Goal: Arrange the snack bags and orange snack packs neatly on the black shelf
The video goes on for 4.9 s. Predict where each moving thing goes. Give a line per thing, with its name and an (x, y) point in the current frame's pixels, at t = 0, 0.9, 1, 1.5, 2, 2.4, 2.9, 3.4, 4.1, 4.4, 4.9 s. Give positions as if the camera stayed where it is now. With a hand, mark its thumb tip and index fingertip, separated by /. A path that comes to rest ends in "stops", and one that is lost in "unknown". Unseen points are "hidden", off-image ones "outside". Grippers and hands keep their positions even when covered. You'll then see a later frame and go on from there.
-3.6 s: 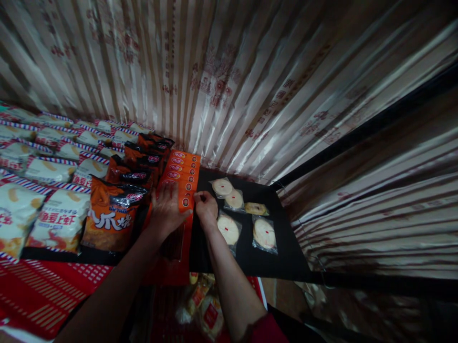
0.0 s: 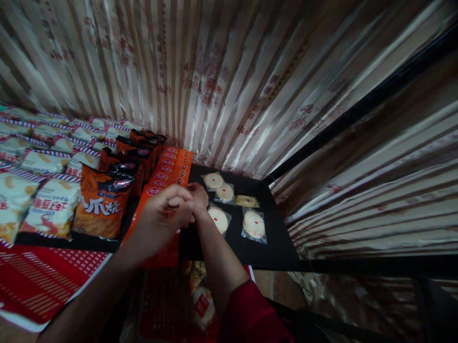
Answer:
right hand: (185, 187)/(186, 187) (185, 186)/(187, 187) (185, 186)/(187, 187) (187, 185)/(186, 186) (191, 191)/(188, 190) (189, 194)/(185, 191) (191, 194)/(187, 187) (191, 193)/(188, 185) (191, 190)/(188, 182) (192, 183)/(191, 176) (189, 182)/(189, 172)

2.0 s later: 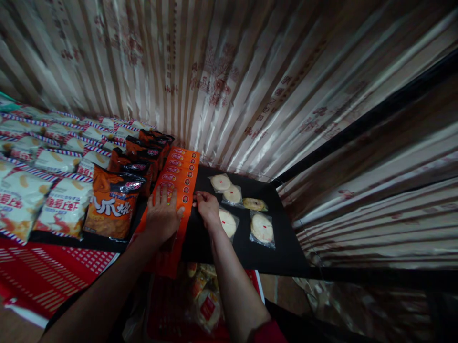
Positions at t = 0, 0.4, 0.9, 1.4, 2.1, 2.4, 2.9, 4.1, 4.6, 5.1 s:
left hand: (180, 207)/(176, 189) (181, 206)/(174, 190) (181, 201)/(175, 186) (183, 198)/(176, 185) (181, 196)/(177, 183) (183, 194)/(177, 181) (184, 191)/(180, 181) (174, 197)/(177, 188) (183, 195)/(184, 184) (188, 191)/(187, 180)
right hand: (198, 194)/(195, 192) (196, 197)/(192, 193) (198, 197)/(195, 189) (199, 196)/(195, 187) (198, 193)/(195, 185) (199, 186)/(198, 178) (196, 185)/(196, 174) stops

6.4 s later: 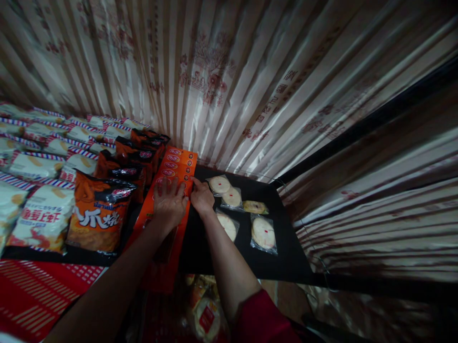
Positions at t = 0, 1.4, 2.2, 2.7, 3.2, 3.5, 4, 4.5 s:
left hand: (185, 197)/(184, 184) (185, 197)/(184, 184) (186, 197)/(184, 184) (186, 197)/(184, 184) (186, 197)/(184, 184) (187, 197)/(184, 184) (187, 200)/(186, 186) (192, 225)/(187, 205)
right hand: (195, 187)/(192, 178) (198, 195)/(193, 187) (198, 196)/(192, 188) (198, 195)/(192, 189) (192, 187)/(191, 190) stops

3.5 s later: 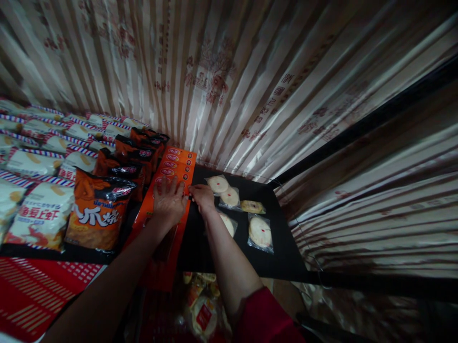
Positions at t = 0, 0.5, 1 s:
left hand: (186, 196)/(183, 183) (186, 200)/(185, 186) (191, 224)/(185, 205)

